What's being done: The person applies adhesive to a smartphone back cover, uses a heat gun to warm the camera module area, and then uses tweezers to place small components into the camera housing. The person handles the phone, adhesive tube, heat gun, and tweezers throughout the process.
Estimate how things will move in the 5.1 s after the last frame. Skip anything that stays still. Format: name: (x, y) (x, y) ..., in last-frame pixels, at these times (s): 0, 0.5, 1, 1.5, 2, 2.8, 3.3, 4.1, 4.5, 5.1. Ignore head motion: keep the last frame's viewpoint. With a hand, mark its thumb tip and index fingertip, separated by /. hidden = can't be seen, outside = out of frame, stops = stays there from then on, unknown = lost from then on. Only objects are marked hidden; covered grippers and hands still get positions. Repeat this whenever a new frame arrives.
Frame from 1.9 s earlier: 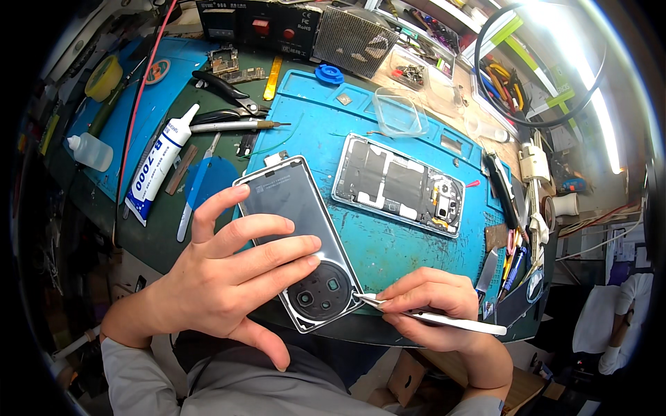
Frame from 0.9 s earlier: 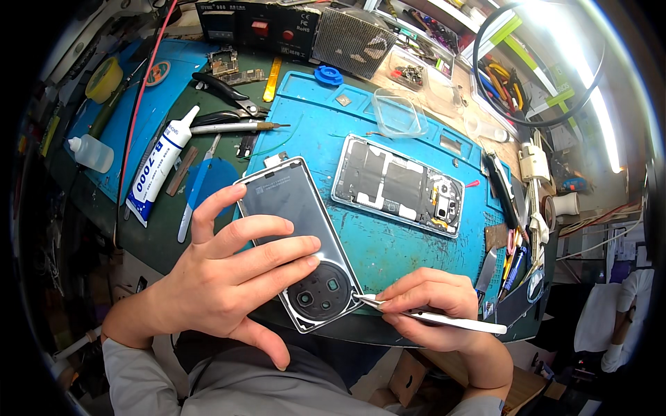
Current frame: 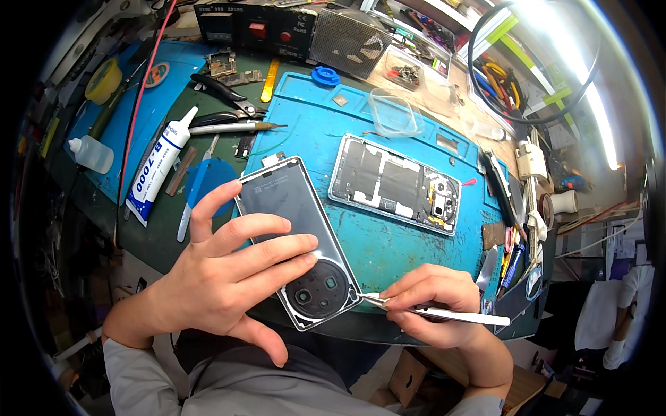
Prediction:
phone back cover with round camera ring: (296, 242) (296, 242) (296, 242) (296, 242) (296, 242) (289, 251) (310, 256) (302, 251) stops
metal tweezers: (439, 312) (449, 294) (517, 324) outside (500, 279) (501, 273) stops
crumpled white wipe: hidden hidden hidden hidden (183, 155) (182, 183) stops
tiny silver component: hidden hidden (426, 272) (426, 272) (426, 272) (426, 272) hidden hidden (358, 329) (361, 340)
left hand: (289, 370)/(293, 260) (288, 369)/(292, 259) (280, 372)/(290, 267) (322, 411)/(332, 407) (164, 183)/(162, 167) (268, 287)/(347, 223) (300, 304)/(348, 222) (338, 323)/(339, 317) (351, 331)/(359, 328) (352, 346)/(361, 341)
right hand: (388, 314)/(391, 307) (409, 288)/(412, 277) (485, 296)/(490, 289) outside (510, 266)/(511, 243) (445, 273)/(450, 265) (426, 260)/(432, 258) (360, 369)/(375, 370) (391, 345)/(419, 332) (372, 359)/(387, 358)

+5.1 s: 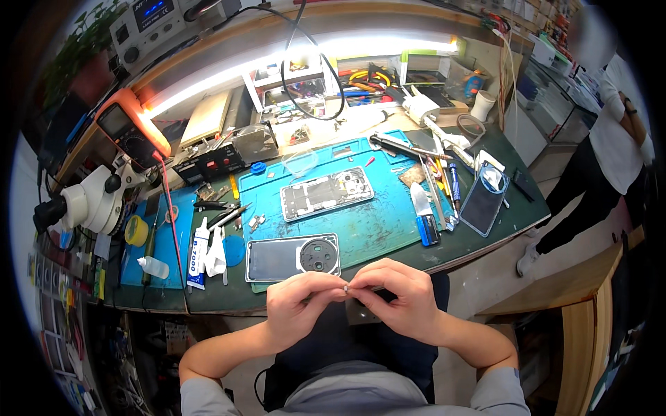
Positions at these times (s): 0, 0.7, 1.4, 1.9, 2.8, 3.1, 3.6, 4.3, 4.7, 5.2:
tiny silver component: (347, 288) (348, 298) (351, 304) (356, 309) (355, 312) (353, 310) (352, 308) (349, 304) (345, 299) (337, 270)
left hand: (340, 292)/(341, 284) (337, 297)/(348, 300) (340, 301)/(351, 307) (342, 310)/(351, 308) (343, 310)/(350, 314) (342, 308)/(349, 313) (341, 306)/(349, 310) (339, 307)/(346, 304) (340, 304)/(341, 296) (331, 281)/(334, 270)
right hand: (354, 293)/(356, 282) (355, 302)/(352, 294) (357, 305)/(355, 299) (364, 309)/(361, 304) (362, 311)/(361, 302) (359, 311)/(358, 301) (359, 310)/(355, 301) (359, 306)/(355, 293) (357, 300)/(349, 284) (359, 273)/(344, 262)

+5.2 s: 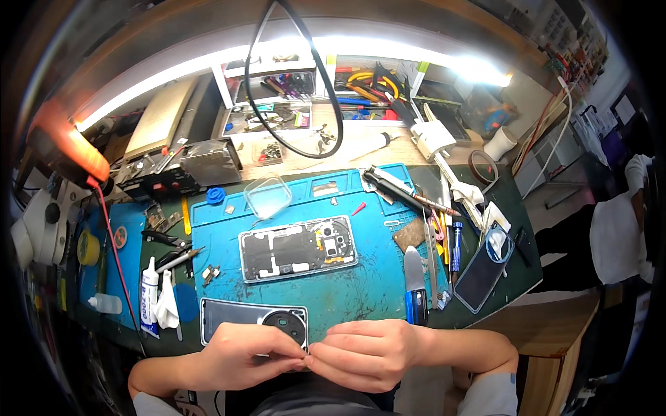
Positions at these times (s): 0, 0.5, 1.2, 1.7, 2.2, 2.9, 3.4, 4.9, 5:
metal tweezers: (431, 258) (431, 258) (431, 258) (431, 258) (431, 258) (431, 258) (431, 258) (442, 295) (451, 305)
tiny silver component: (306, 359) (305, 350) (300, 340) (307, 322) (304, 318) (304, 322) (341, 316) stops
left hand: (299, 366)/(303, 355) (295, 362)/(299, 352) (291, 347)/(295, 343) (285, 329)/(297, 323) (294, 325)/(300, 318) (288, 330)/(297, 318) (279, 322)/(290, 309) (202, 337)/(201, 329) (201, 339)/(201, 330)
right hand: (332, 364)/(315, 354) (336, 364)/(318, 346) (328, 350)/(312, 333) (322, 331)/(320, 313) (313, 326)/(314, 311) (315, 322)/(308, 320) (350, 321)/(351, 313) (395, 319)/(392, 300) (401, 321)/(396, 299)

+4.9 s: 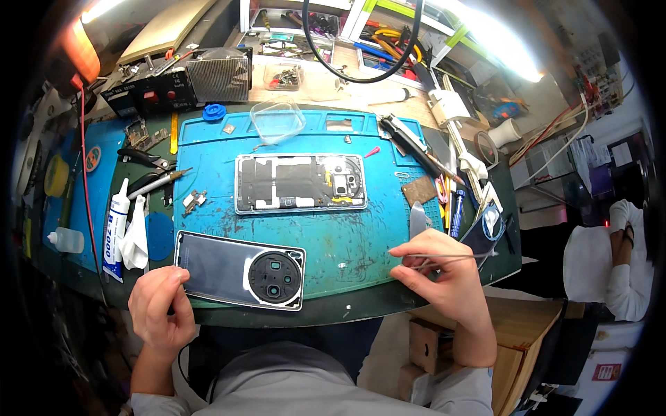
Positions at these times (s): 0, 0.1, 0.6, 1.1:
metal tweezers: (447, 257) (455, 268) (426, 254) (420, 262)
right hand: (395, 276)/(395, 254) (400, 279)/(399, 255) (373, 277)/(372, 257) (365, 280)/(367, 262)

